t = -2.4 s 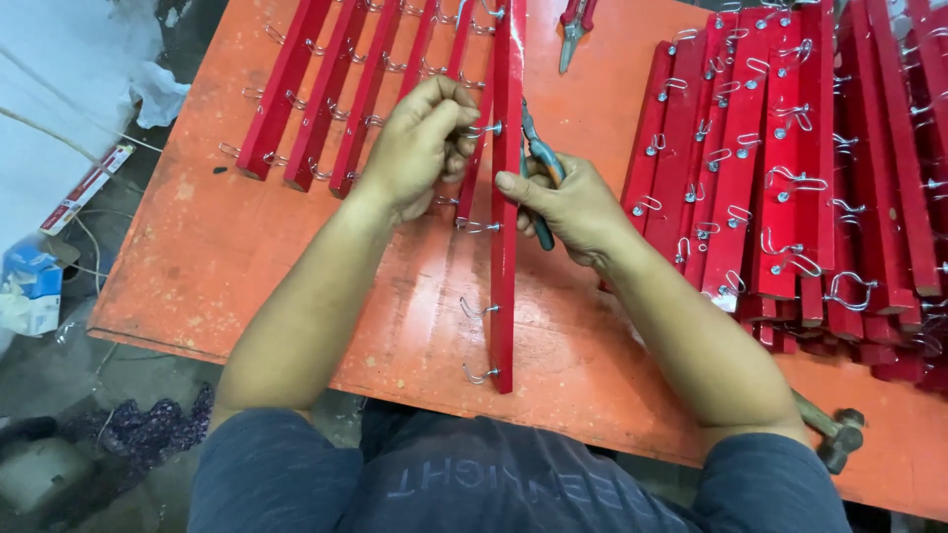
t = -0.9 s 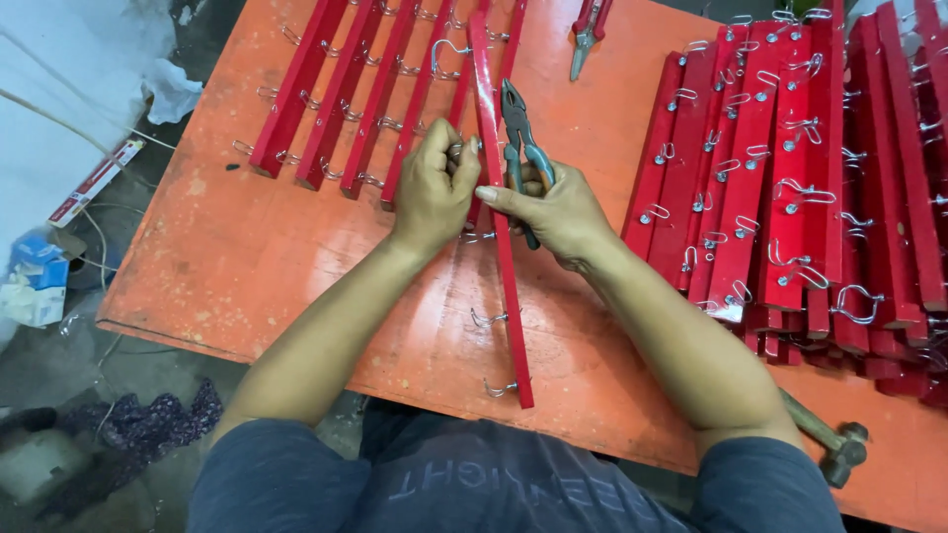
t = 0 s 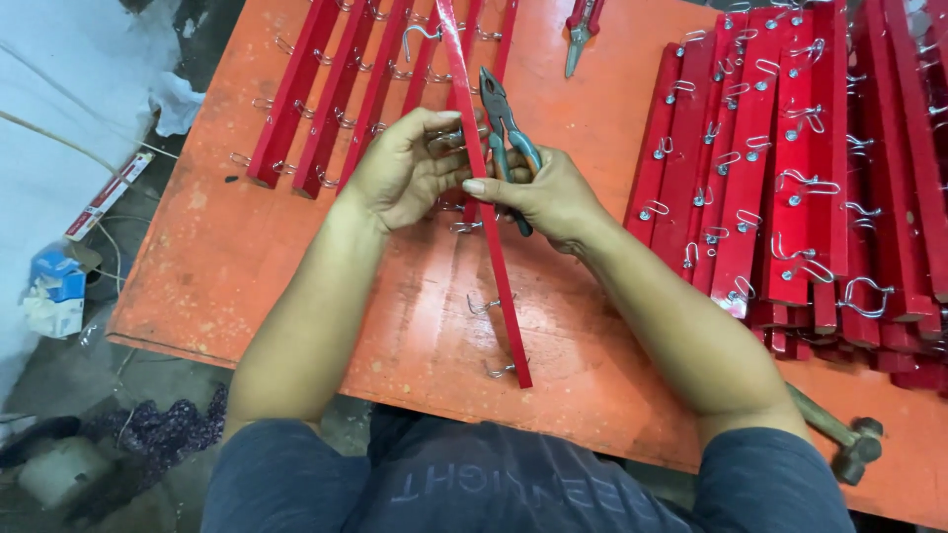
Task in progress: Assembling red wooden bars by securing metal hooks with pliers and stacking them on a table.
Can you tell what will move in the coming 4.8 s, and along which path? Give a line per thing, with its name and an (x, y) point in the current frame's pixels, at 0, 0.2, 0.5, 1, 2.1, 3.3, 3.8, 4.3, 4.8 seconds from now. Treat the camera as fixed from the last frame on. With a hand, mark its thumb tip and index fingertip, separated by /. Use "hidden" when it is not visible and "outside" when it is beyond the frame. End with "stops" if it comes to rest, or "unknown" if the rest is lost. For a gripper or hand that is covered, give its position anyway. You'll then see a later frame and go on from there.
teal-handled pliers: (504, 136) (503, 135) (502, 142) (535, 169) (534, 165) (490, 178) (494, 148) stops
red wooden bar with hooks: (483, 185) (482, 187) (481, 191) (462, 214) (461, 225) (455, 175) (463, 151) (461, 143) (470, 162)
left hand: (453, 113)/(470, 120) (454, 116)/(470, 118) (492, 146)/(487, 113) (471, 170)/(466, 133) (469, 181)/(468, 142) (460, 122)/(455, 96) outside outside outside/(399, 16)
right hand: (462, 181)/(483, 171) (466, 182)/(486, 172) (466, 191)/(484, 180) (538, 168)/(533, 177) (524, 149)/(540, 191) (471, 205)/(476, 199) (466, 195)/(484, 177) (467, 193)/(484, 171) (466, 202)/(490, 186)

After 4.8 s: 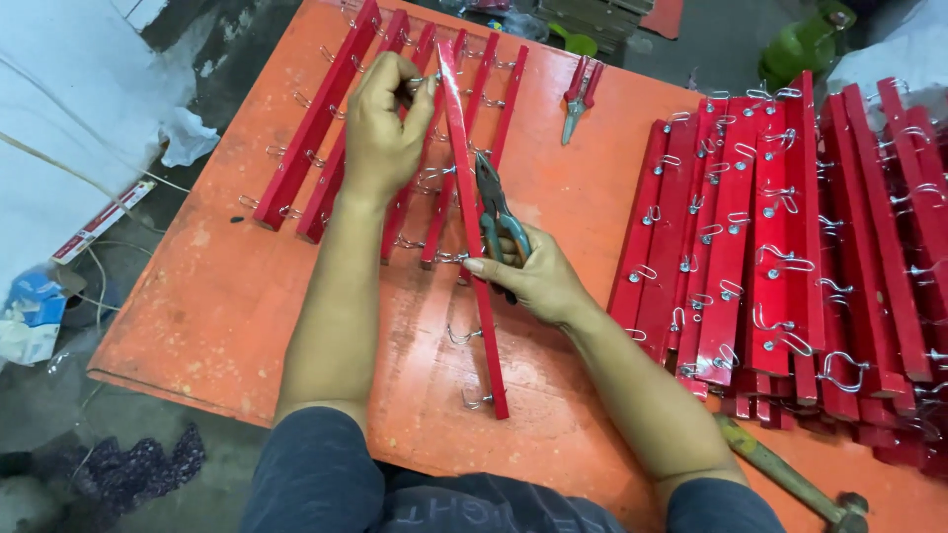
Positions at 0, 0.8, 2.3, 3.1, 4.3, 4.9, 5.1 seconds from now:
teal-handled pliers: (496, 216) (490, 223) (533, 194) (536, 187) (510, 215) (485, 241) (502, 249)
red wooden bar with hooks: (472, 230) (464, 235) (458, 307) (464, 321) (457, 321) (460, 318) (462, 298)
left hand: (428, 80)/(415, 98) (369, 52)/(424, 63) (464, 179)/(461, 131) (475, 197)/(474, 145) (460, 196)/(459, 144) (464, 178)/(462, 136) (462, 141)/(461, 114)
right hand: (467, 266)/(489, 252) (463, 271)/(479, 256) (543, 201)/(526, 207) (554, 192)/(537, 201) (513, 183)/(524, 247) (487, 234)/(473, 266) (500, 256)/(480, 273)

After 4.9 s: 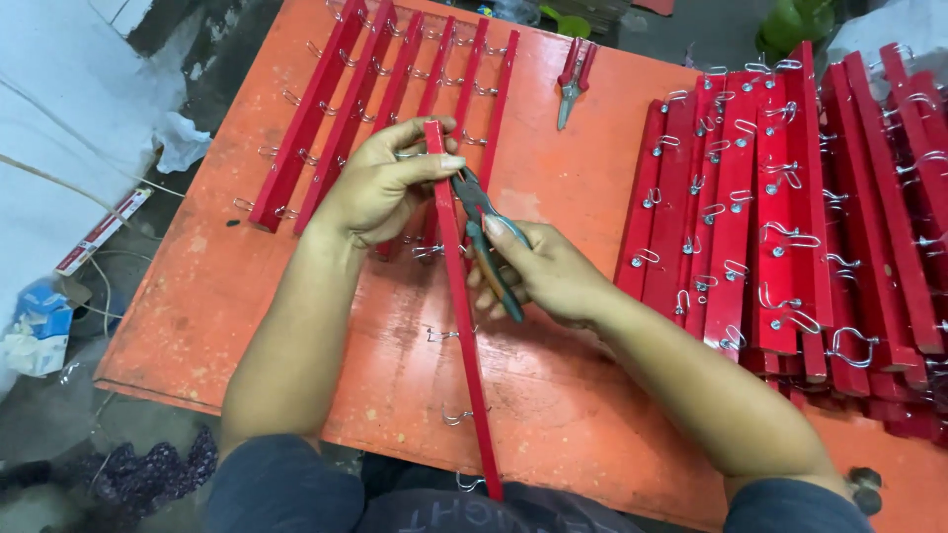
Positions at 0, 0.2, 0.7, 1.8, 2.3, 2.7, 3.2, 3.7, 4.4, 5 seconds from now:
teal-handled pliers: (484, 230) (501, 237) (520, 195) (579, 99) (556, 110) (549, 113) (548, 118) (567, 120) (863, 154) (870, 157)
red wooden bar with hooks: (462, 308) (463, 286) (467, 184) (553, 133) (534, 137) (526, 148) (523, 144) (526, 147) (534, 139) (534, 139)
red wooden bar with hooks: (804, 178) (804, 178) (804, 178) (804, 178) (804, 178) (804, 178) (804, 178) (804, 178) (819, 184) (827, 191)
left hand: (460, 166)/(456, 123) (455, 128)/(453, 100) (443, 50)/(399, 14) (563, 263)/(572, 253) (523, 273)/(531, 252) (517, 279)/(521, 247) (514, 273)/(514, 239) (527, 250)/(526, 227) (779, 191)/(764, 185) (794, 197)/(795, 183)
right hand: (485, 222)/(474, 255) (499, 244)/(481, 262) (508, 279)/(506, 223) (543, 117)/(565, 110) (528, 127)/(553, 110) (521, 140)/(547, 121) (515, 146)/(545, 129) (545, 150)/(559, 152) (812, 193)/(863, 196) (829, 204)/(870, 182)

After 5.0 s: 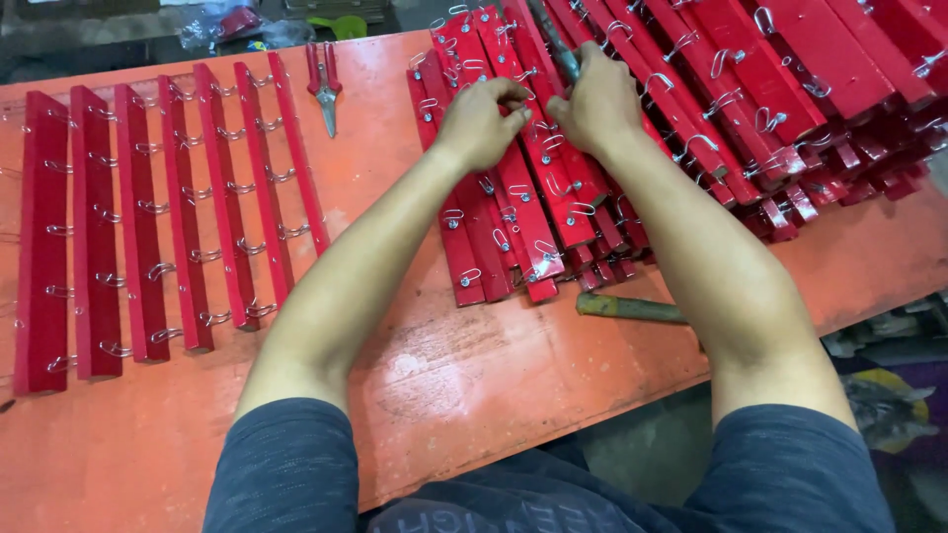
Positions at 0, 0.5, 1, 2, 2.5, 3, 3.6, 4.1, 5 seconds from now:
teal-handled pliers: (560, 50) (587, 40) (594, 38) (379, 161) (351, 167) (341, 193) (310, 245) (304, 261) (311, 271)
red wooden bar with hooks: (552, 92) (561, 90) (564, 91) (362, 232) (359, 253) (354, 266) (332, 315) (322, 332) (331, 345)
left hand: (528, 109)/(525, 96) (519, 83)/(517, 74) (521, 86)/(522, 83) (343, 237)/(359, 226) (342, 266)/(356, 253) (272, 252)/(291, 232) (210, 184)/(198, 154) (46, 138)/(204, 144) (161, 136)/(219, 178)
right hand: (555, 103)/(574, 70) (560, 81)/(584, 53) (561, 75)/(588, 43) (348, 170)/(362, 180) (328, 210)/(344, 200) (323, 234)/(336, 223) (297, 292)/(318, 282) (295, 311)/(301, 293) (312, 310)/(332, 301)

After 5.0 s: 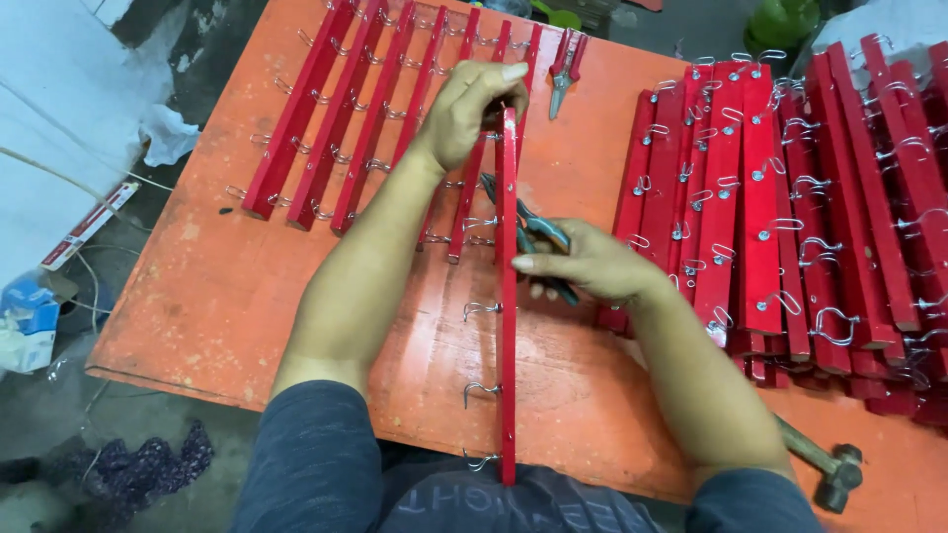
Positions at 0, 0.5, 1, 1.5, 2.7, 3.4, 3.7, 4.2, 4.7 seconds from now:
teal-handled pliers: (530, 230) (593, 186) (601, 173) (603, 165) (552, 217) (553, 209) (549, 209) (567, 224) (604, 263)
left hand: (516, 67)/(519, 119) (535, 84)/(522, 127) (556, 85)/(543, 128) (555, 89)/(536, 127) (523, 69)/(537, 121) (495, 122)/(542, 150) (515, 129)/(550, 162) (535, 173)/(537, 173) (546, 186)/(552, 174)
right hand: (517, 263)/(528, 263) (608, 190)/(601, 214) (617, 175)/(585, 190) (618, 167)/(618, 198) (556, 211)/(528, 239) (524, 237)/(529, 228) (518, 238)/(525, 228) (553, 238)/(551, 245) (616, 265)/(597, 268)

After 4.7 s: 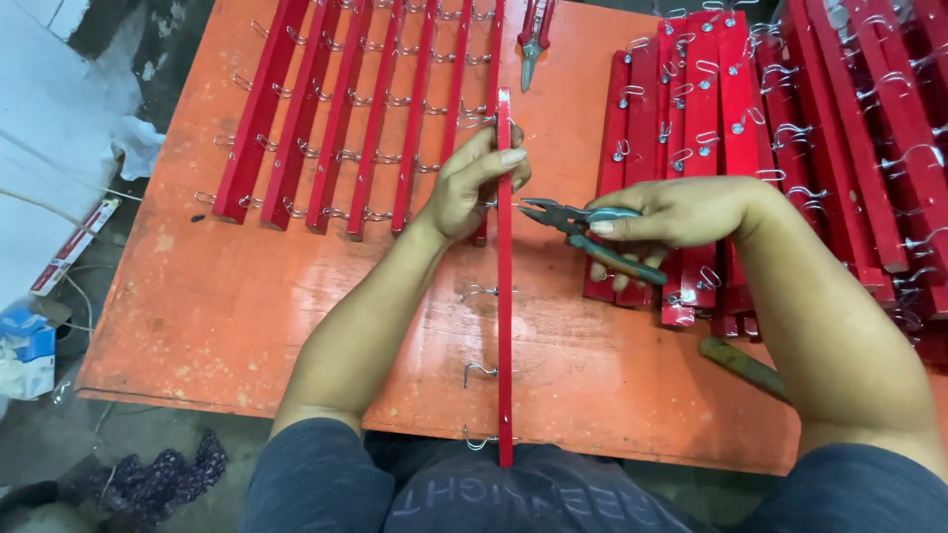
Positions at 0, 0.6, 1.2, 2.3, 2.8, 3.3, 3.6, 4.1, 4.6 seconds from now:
teal-handled pliers: (584, 230) (583, 216) (520, 254) (538, 175) (528, 201) (539, 216) (562, 220) (559, 255) (542, 249)
red wooden bar with hooks: (505, 281) (505, 276) (488, 269) (503, 196) (497, 222) (500, 229) (486, 223) (480, 221) (467, 219)
left hand: (515, 155)/(521, 142) (517, 150)/(522, 142) (478, 135)/(489, 139) (448, 113)/(503, 119) (491, 190)/(506, 162) (514, 187)/(522, 162) (503, 183)/(513, 152) (498, 181)/(510, 151) (478, 179)/(490, 158)
right hand: (595, 230)/(577, 236) (589, 220)/(584, 238) (519, 233)/(506, 288) (511, 206)/(516, 187) (498, 227)/(506, 216) (507, 232)/(515, 233) (557, 223)/(551, 242) (566, 264)/(550, 270) (549, 254)/(535, 265)

